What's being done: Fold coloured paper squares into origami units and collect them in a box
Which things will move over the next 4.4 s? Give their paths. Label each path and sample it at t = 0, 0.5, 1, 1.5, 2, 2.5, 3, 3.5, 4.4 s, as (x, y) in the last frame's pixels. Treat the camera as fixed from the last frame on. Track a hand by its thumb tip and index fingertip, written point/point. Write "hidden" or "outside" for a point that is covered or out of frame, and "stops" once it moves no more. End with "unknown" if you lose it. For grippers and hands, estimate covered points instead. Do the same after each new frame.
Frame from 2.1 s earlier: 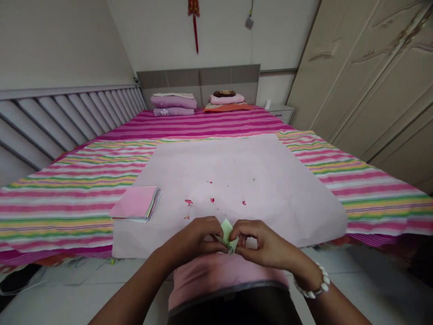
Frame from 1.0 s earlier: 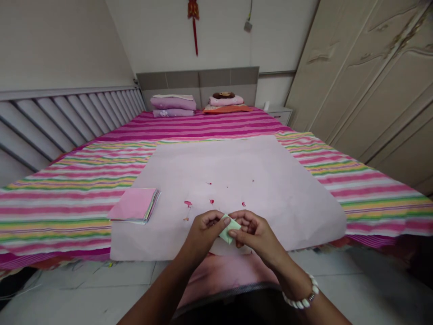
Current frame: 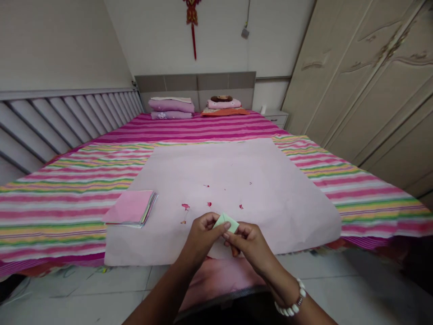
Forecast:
left hand: (233, 224)/(228, 223) (229, 221)/(225, 211) (225, 223)/(216, 220) (224, 224)/(222, 214) (227, 224)/(222, 217) (228, 224)/(229, 222) (225, 224)/(229, 221) (233, 227)/(227, 225) (230, 221)/(229, 221)
right hand: (223, 234)/(228, 242) (228, 225)/(231, 217) (229, 225)/(228, 214) (230, 224)/(227, 212) (229, 226)/(229, 215) (229, 224)/(230, 221) (233, 224)/(230, 220) (232, 223)/(229, 222) (235, 217)/(236, 199)

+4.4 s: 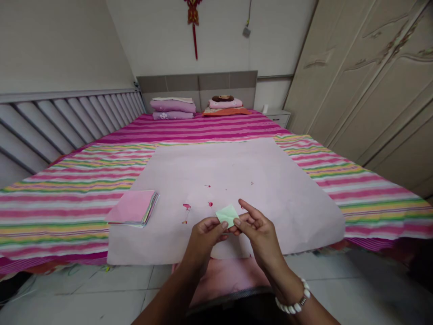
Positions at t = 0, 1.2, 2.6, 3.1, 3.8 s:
light green folded origami paper: (227, 216) (229, 225) stops
left hand: (230, 221)/(230, 222) (224, 226)/(227, 222) (230, 233)/(224, 233) (229, 225)/(227, 228) (224, 220)/(224, 230)
right hand: (235, 218)/(237, 199) (234, 227)/(236, 225) (229, 231)/(230, 224) (230, 228)/(232, 227) (233, 223)/(237, 224)

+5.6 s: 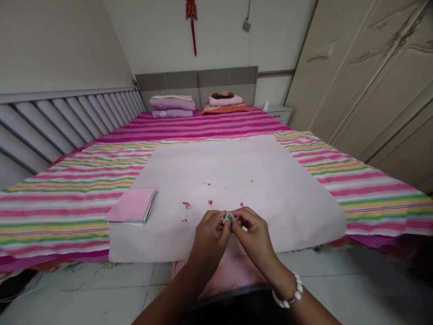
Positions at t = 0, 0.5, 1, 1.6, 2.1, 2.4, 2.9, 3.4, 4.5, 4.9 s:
left hand: (227, 221)/(232, 215) (227, 221)/(231, 217) (231, 227)/(230, 215) (232, 219)/(232, 218) (231, 213)/(229, 222) (231, 214)/(230, 221) (228, 220)/(226, 220) (228, 224)/(222, 223) (226, 226)/(229, 223) (230, 225)/(226, 225)
right hand: (231, 220)/(226, 219) (233, 221)/(230, 219) (238, 220)/(232, 214) (230, 221)/(231, 221) (222, 225)/(227, 235) (226, 225)/(229, 232) (226, 225)/(231, 236) (231, 225)/(235, 220) (233, 225)/(234, 222) (231, 226)/(231, 225)

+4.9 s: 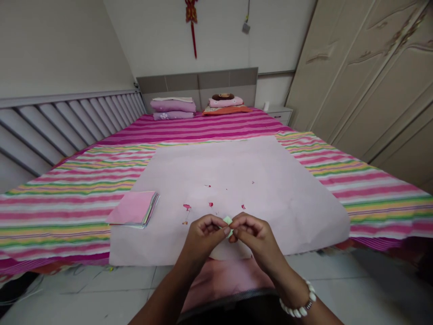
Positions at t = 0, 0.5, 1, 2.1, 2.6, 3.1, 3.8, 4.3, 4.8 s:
left hand: (231, 228)/(226, 228) (232, 229)/(226, 220) (230, 225)/(223, 213) (233, 229)/(236, 235) (232, 229)/(230, 230) (231, 230)/(231, 227) (230, 237)/(232, 241) (227, 234)/(227, 216) (223, 230)/(226, 226)

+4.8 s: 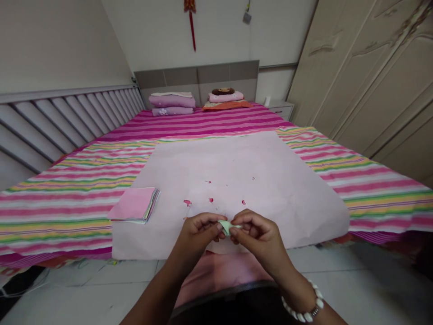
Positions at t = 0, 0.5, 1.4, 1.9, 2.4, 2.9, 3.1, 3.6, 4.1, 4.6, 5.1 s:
left hand: (223, 225)/(226, 221) (228, 225)/(226, 222) (229, 228)/(230, 225) (228, 227)/(229, 225) (229, 226)/(223, 217) (226, 226)/(219, 224) (226, 227)/(226, 222) (225, 227)/(227, 222) (223, 225)/(223, 227) (227, 227)/(224, 226) (228, 215)/(225, 223)
right hand: (231, 230)/(234, 227) (231, 232)/(231, 221) (235, 227)/(234, 222) (233, 226)/(232, 222) (232, 225)/(233, 224) (231, 225)/(233, 219) (232, 225)/(234, 217) (232, 225)/(233, 216) (232, 225)/(225, 220) (232, 222)/(229, 227) (229, 215)/(234, 220)

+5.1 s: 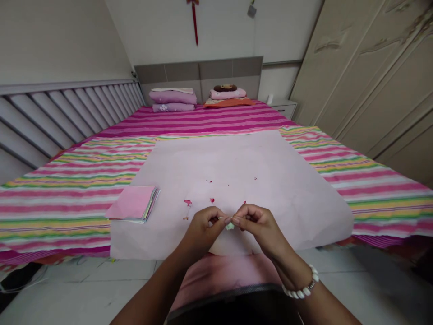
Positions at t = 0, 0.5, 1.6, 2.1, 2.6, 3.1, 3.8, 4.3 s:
light green folded origami paper: (230, 225) (229, 207) (229, 185) (228, 188) stops
left hand: (231, 217)/(227, 226) (228, 198)/(225, 210) (225, 184)/(228, 185) (225, 188)/(226, 189) (221, 190)/(223, 188) (223, 191)/(227, 191) stops
right hand: (232, 219)/(237, 223) (232, 200)/(237, 206) (232, 184)/(232, 180) (231, 188)/(231, 188) (234, 190)/(234, 189) (234, 190)/(232, 190) (233, 193)/(229, 188) (231, 190)/(229, 190)

